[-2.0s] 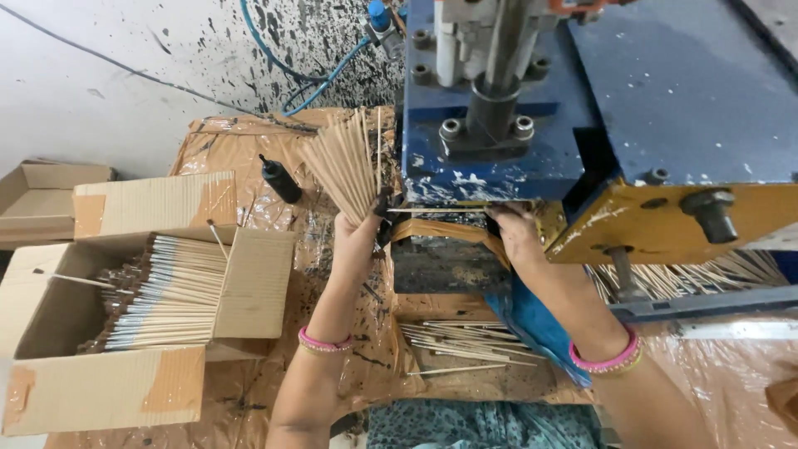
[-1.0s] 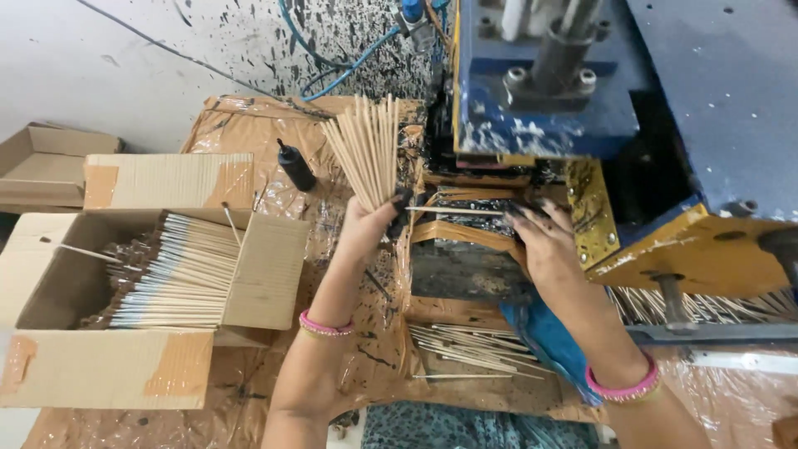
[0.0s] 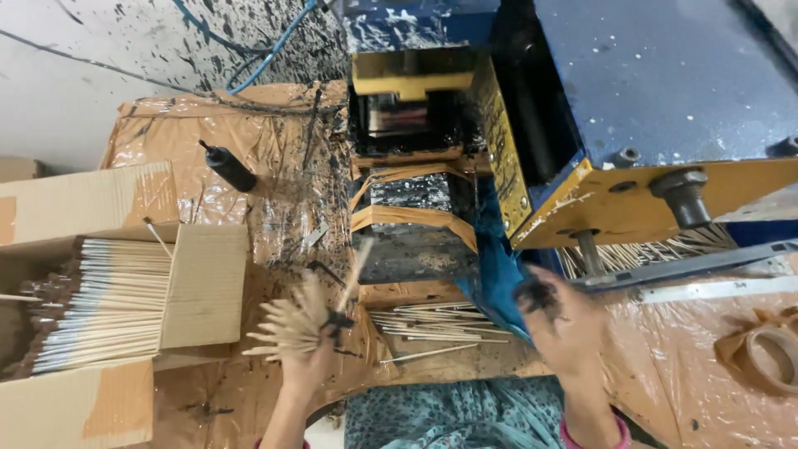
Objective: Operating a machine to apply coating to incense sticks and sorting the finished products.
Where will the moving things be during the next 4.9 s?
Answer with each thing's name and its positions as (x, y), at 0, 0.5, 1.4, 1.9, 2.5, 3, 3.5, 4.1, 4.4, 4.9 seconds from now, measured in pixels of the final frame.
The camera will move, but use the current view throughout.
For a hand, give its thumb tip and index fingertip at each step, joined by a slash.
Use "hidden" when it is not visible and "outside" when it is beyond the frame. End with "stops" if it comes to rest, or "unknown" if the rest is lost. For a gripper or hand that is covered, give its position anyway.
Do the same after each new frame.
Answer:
bundle of wooden sticks: (293, 324) (276, 147) (235, 268) (269, 180) (308, 142) (250, 272) (298, 154) (312, 147) (279, 288) (309, 234)
single wooden stick: (353, 277) (391, 192) hidden hidden hidden hidden hidden hidden hidden hidden
single wooden stick: hidden hidden (286, 240) (394, 230) (407, 189) hidden hidden hidden hidden hidden
single wooden stick: hidden hidden hidden hidden hidden (323, 249) (399, 207) (408, 188) hidden hidden
left hand: (327, 330)/(327, 318) (322, 189)/(324, 196) (286, 291)/(296, 292) (311, 221)/(314, 222) (348, 185)/(349, 187) (295, 292)/(306, 286) (333, 203)/(337, 198) (353, 195)/(354, 190) (308, 309)/(306, 291) (330, 266)/(338, 247)
right hand: (525, 300)/(535, 271) (462, 213)/(441, 195) (595, 269)/(601, 249) (470, 240)/(455, 223) (469, 205)/(462, 192) (592, 266)/(601, 240) (471, 227)/(451, 208) (473, 201)/(463, 185) (608, 253)/(609, 239) (478, 254)/(470, 237)

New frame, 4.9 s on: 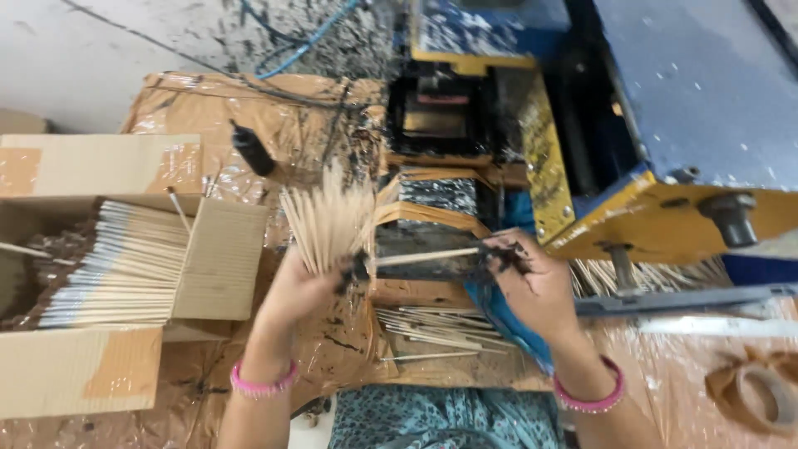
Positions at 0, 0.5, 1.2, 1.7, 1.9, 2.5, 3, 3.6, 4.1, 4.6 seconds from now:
bundle of wooden sticks: (327, 227) (329, 137) (304, 290) (320, 136) (338, 141) (300, 293) (373, 265) (332, 146) (270, 245) (316, 191)
single wooden stick: (426, 257) (393, 192) hidden hidden hidden hidden hidden hidden hidden hidden
single wooden stick: hidden hidden (378, 270) (414, 200) (428, 197) hidden hidden hidden hidden hidden
single wooden stick: hidden hidden hidden hidden hidden hidden (434, 293) (402, 196) hidden hidden
single wooden stick: hidden hidden hidden hidden hidden hidden hidden hidden (311, 218) (420, 246)
left hand: (345, 261)/(354, 243) (363, 185)/(367, 183) (344, 309)/(353, 292) (353, 194)/(359, 189) (371, 189)/(378, 185) (314, 312)/(314, 303) (368, 302)/(384, 283) (369, 191)/(374, 187) (309, 280)/(319, 282) (348, 238)/(354, 222)
right hand: (493, 262)/(487, 245) (494, 232)/(485, 208) (580, 307)/(572, 297) (487, 223)/(469, 203) (500, 227)/(483, 199) (574, 274)/(572, 262) (496, 296)/(492, 282) (500, 232)/(487, 203) (616, 298)/(623, 287) (490, 263)/(478, 245)

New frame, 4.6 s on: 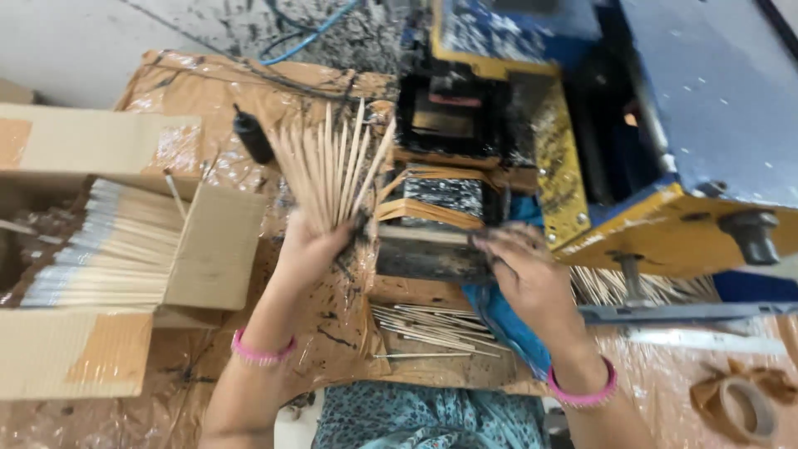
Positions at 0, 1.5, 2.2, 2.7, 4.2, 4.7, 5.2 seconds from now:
bundle of wooden sticks: (322, 172) (324, 199) (337, 121) (340, 282) (328, 273) (326, 276) (311, 296)
single wooden stick: hidden (420, 252) (430, 179) hidden hidden hidden hidden
left hand: (351, 222)/(358, 207) (341, 246)/(351, 245) (371, 173)/(374, 173) (358, 288)/(351, 300) (327, 302)/(321, 299) (333, 303)/(325, 285) (343, 317)/(346, 308)
right hand: (492, 256)/(482, 237) (501, 263)/(493, 250) (497, 203)/(486, 182) (541, 293)/(563, 262) unknown

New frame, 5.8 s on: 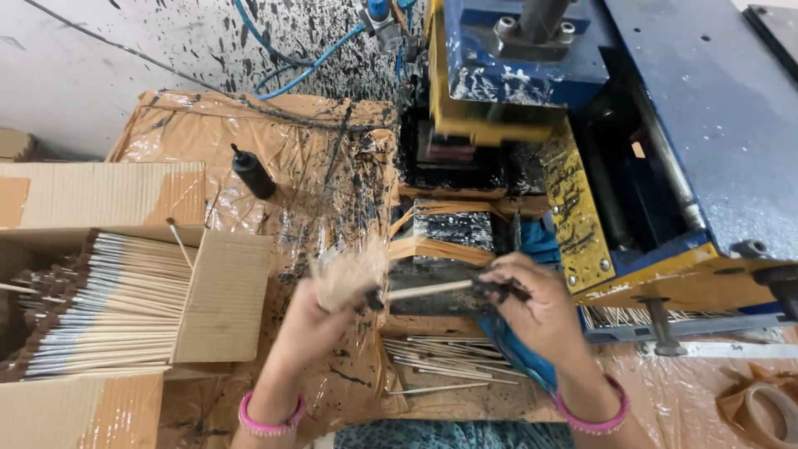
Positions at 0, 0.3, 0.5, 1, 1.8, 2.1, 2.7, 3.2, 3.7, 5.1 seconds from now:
bundle of wooden sticks: (347, 277) (339, 167) (351, 159) (330, 170) (343, 252) (338, 170) (321, 196) (284, 318) (294, 303) (345, 176)
single wooden stick: (430, 289) (429, 228) (439, 221) hidden hidden hidden hidden hidden hidden hidden
single wooden stick: hidden (378, 152) (389, 152) (359, 153) (433, 291) (427, 219) (429, 225) (490, 290) (500, 295) hidden
left hand: (359, 301)/(374, 294) (377, 218)/(382, 221) (385, 213)/(388, 213) (365, 212)/(369, 214) (356, 288)/(369, 266) (371, 212)/(373, 211) (352, 240)/(358, 232) (317, 328)/(324, 327) (324, 318)/(329, 312) (377, 219)/(376, 222)
right hand: (486, 292)/(482, 271) (499, 250)/(483, 233) (509, 258)/(495, 225) (499, 232)/(500, 217) (501, 298)/(493, 284) (490, 240)/(476, 222) (508, 253)/(506, 240) (574, 328)/(571, 318) (582, 340)/(589, 325) (502, 250)/(483, 226)

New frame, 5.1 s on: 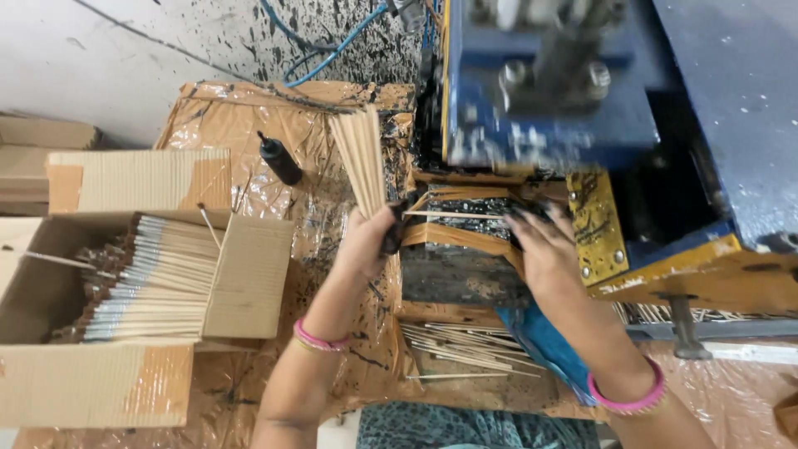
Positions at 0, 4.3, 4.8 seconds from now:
right hand: (530, 241)/(509, 216) (683, 396)/(703, 364) (682, 399)/(703, 365)

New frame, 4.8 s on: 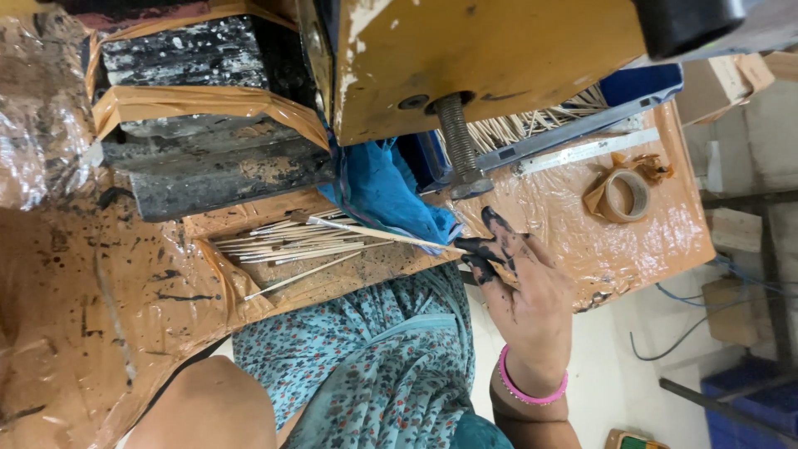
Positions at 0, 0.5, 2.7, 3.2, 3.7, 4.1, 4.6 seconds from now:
bundle of wooden sticks: hidden outside hidden hidden outside outside (128, 375)
single wooden stick: (393, 237) (345, 239) hidden hidden hidden hidden hidden
single wooden stick: hidden hidden hidden hidden (89, 272) (94, 281) (206, 291)
right hand: (483, 270)/(491, 233) (419, 262)/(418, 222) (699, 93)/(685, 58) (578, 94)/(568, 45) (548, 108)/(546, 66) (464, 166)/(456, 145) (301, 293)/(287, 247)

